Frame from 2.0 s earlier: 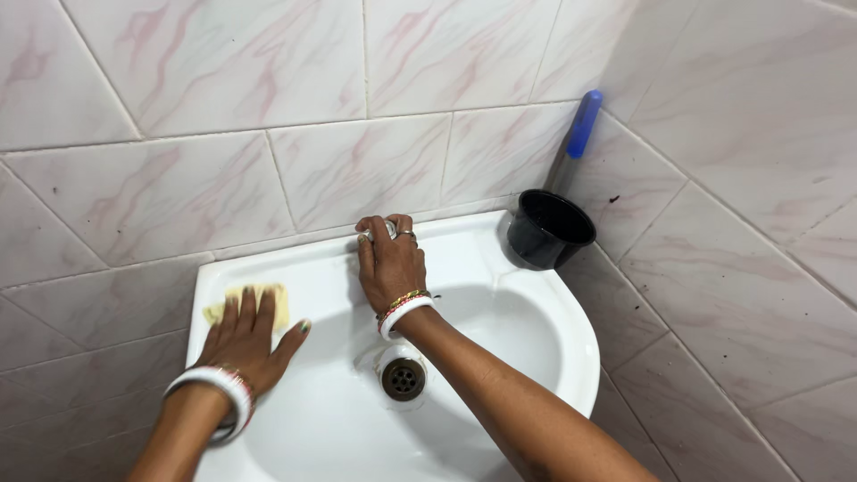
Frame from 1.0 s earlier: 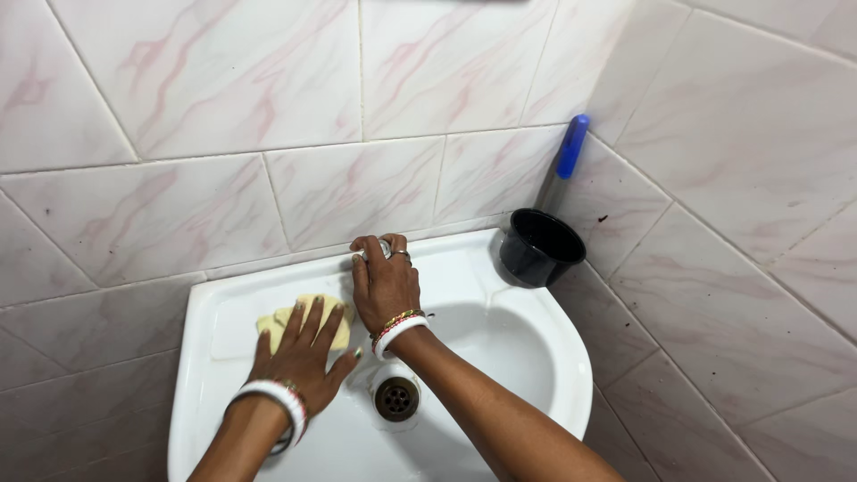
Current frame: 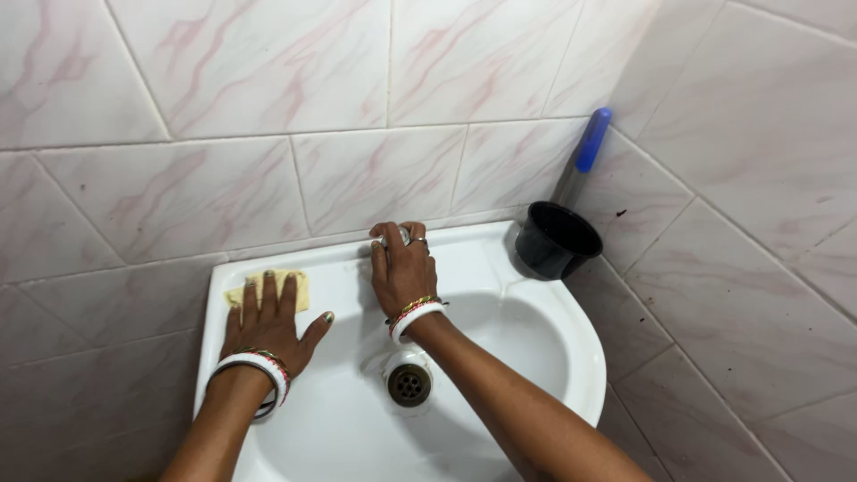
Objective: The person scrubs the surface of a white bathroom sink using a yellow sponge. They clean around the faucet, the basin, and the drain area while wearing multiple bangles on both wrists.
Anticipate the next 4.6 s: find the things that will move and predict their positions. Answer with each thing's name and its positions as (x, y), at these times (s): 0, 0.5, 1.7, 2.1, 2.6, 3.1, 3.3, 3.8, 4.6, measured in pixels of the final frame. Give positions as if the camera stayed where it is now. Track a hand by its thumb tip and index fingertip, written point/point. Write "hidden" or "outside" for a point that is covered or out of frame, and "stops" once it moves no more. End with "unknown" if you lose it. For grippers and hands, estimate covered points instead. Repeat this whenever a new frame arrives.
yellow sponge: (268, 293) (328, 283) (325, 280) (320, 293) (316, 287) (314, 299) (300, 282) (276, 328) (271, 318)
left hand: (329, 315)/(290, 276) (382, 321)/(359, 272) (304, 325)/(275, 285) (290, 328)/(275, 284) (288, 327)/(270, 285) (293, 336)/(277, 295) (281, 325)/(260, 278) (247, 299)/(226, 265) (258, 304)/(236, 267)
right hand: (375, 244)/(376, 233) (376, 244)/(377, 233) (319, 306)/(318, 273) (333, 314)/(320, 279) (326, 308)/(320, 274) (326, 319)/(314, 284) (302, 302)/(297, 267) (239, 379)/(234, 353) (266, 341)/(272, 296)

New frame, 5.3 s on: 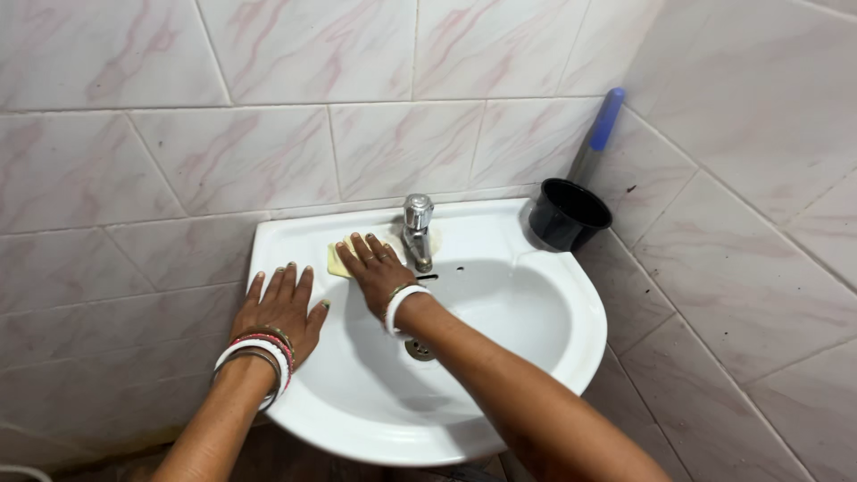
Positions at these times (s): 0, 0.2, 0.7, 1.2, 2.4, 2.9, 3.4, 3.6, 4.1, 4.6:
yellow sponge: (344, 257) (332, 272) (307, 288) (308, 389) (418, 385) (446, 388) (536, 326) (496, 359) (539, 329) (540, 291)
left hand: (323, 305)/(306, 269) (323, 314)/(302, 272) (301, 296)/(270, 263) (312, 293)/(289, 256) (375, 380)/(373, 355) (371, 373)/(361, 341) (392, 378)/(369, 342) (387, 379)/(360, 335) (380, 380)/(330, 338) (381, 381)/(329, 336)
right hand: (375, 282)/(341, 244) (360, 285)/(319, 255) (328, 326)/(290, 304) (325, 398)/(310, 379) (437, 399)/(421, 372) (464, 398)/(437, 378) (548, 337)/(530, 317) (516, 374)/(492, 350) (540, 345)/(543, 310) (553, 309)/(540, 272)

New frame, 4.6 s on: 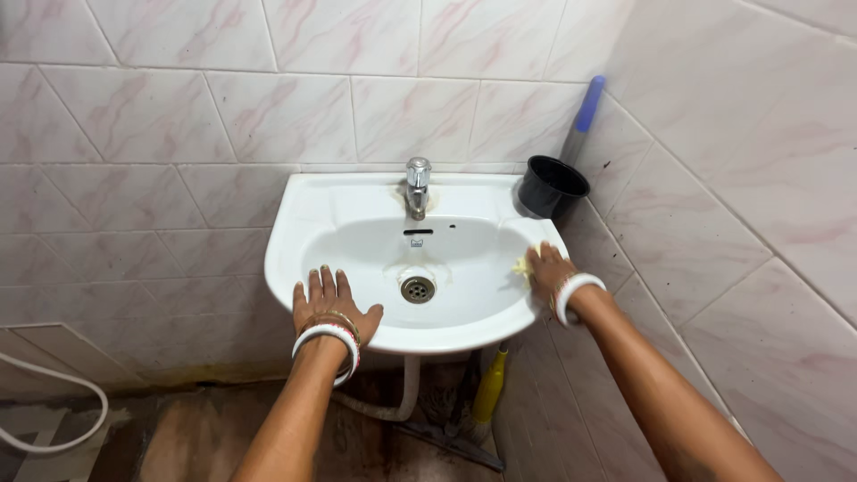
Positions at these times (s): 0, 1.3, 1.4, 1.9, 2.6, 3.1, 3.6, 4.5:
yellow sponge: (529, 262) (494, 305) (443, 323) (462, 317) (397, 319) (439, 320) (482, 318) (388, 326)
left hand: (377, 309)/(337, 272) (380, 307)/(343, 276) (377, 302)/(341, 274) (353, 296)/(343, 278) (350, 284)/(343, 272) stops
right hand: (539, 279)/(530, 247) (504, 313)/(494, 297) (452, 328)/(444, 311) (470, 320)/(465, 316) (410, 332)/(405, 320) (444, 322)/(445, 322) (490, 325)/(487, 327) (401, 337)/(396, 333)

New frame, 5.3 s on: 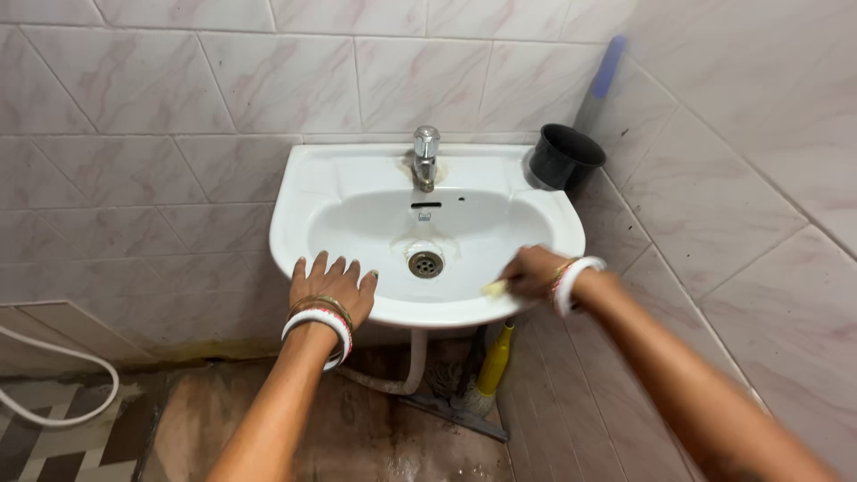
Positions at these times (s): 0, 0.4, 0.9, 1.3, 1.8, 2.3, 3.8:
yellow sponge: (497, 288) (418, 308) (480, 297) (538, 267) (498, 285) (443, 303) (429, 306)
right hand: (509, 289)/(497, 287) (440, 313)/(419, 297) (492, 298)/(471, 290) (554, 269)/(535, 261) (518, 293)/(508, 292) (463, 307)/(458, 310) (442, 310)/(432, 301)

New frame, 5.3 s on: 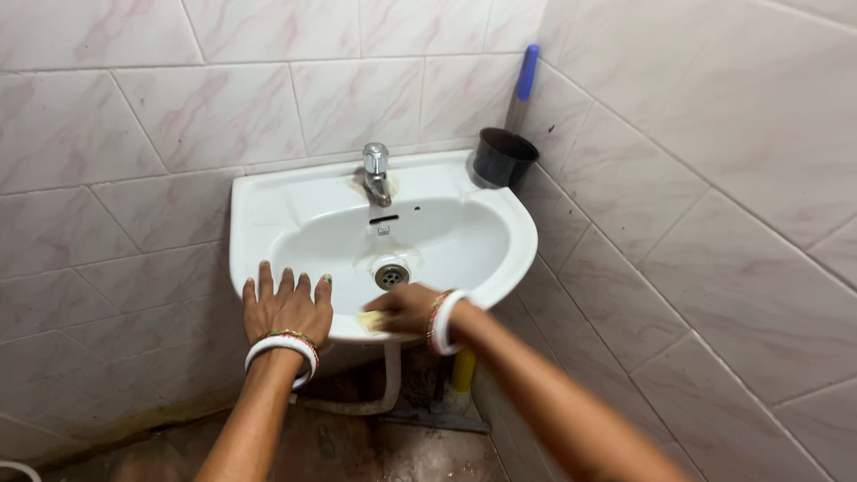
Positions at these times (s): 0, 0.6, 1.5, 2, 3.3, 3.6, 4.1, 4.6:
yellow sponge: (372, 320) (393, 322) (436, 298) (498, 258) (503, 244) (501, 230) (508, 247) (409, 310)
left hand: (324, 281)/(303, 274) (327, 286)/(304, 279) (364, 289)/(339, 319) (360, 297)/(324, 262) (357, 299)/(313, 267) (359, 296)/(316, 266) (363, 297)/(318, 266) (364, 291)/(322, 263)
right hand: (377, 328)/(364, 310) (397, 330)/(385, 321) (446, 302)/(433, 296) (511, 267)/(498, 246) (515, 251)/(502, 229) (512, 244)/(496, 220) (514, 260)/(500, 238) (426, 317)/(412, 306)

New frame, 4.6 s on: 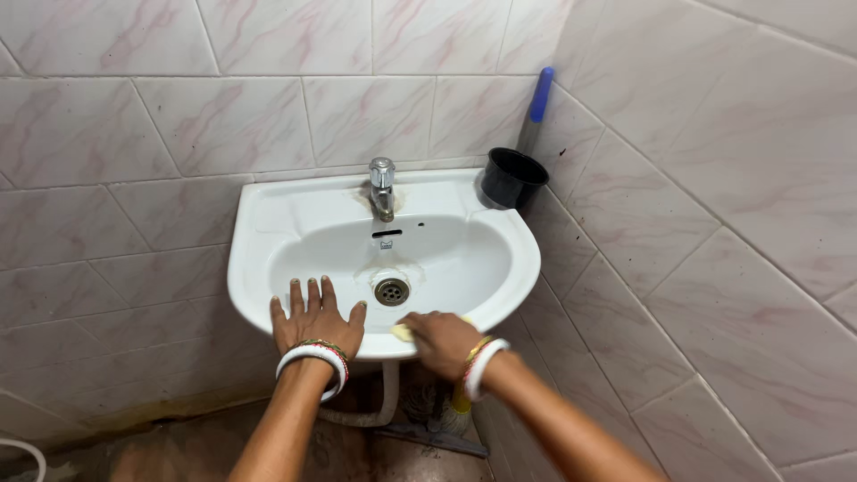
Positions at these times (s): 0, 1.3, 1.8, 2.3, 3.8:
yellow sponge: (404, 331) (365, 339) (332, 337) (413, 334) (501, 262)
left hand: (360, 309)/(320, 277) (326, 294)/(299, 266) (324, 297)/(297, 269) (326, 298)/(297, 270) (327, 311)/(269, 275)
right hand: (420, 339)/(408, 326) (384, 337)/(367, 333) (352, 351)/(334, 330) (421, 333)/(414, 336) (516, 275)/(510, 248)

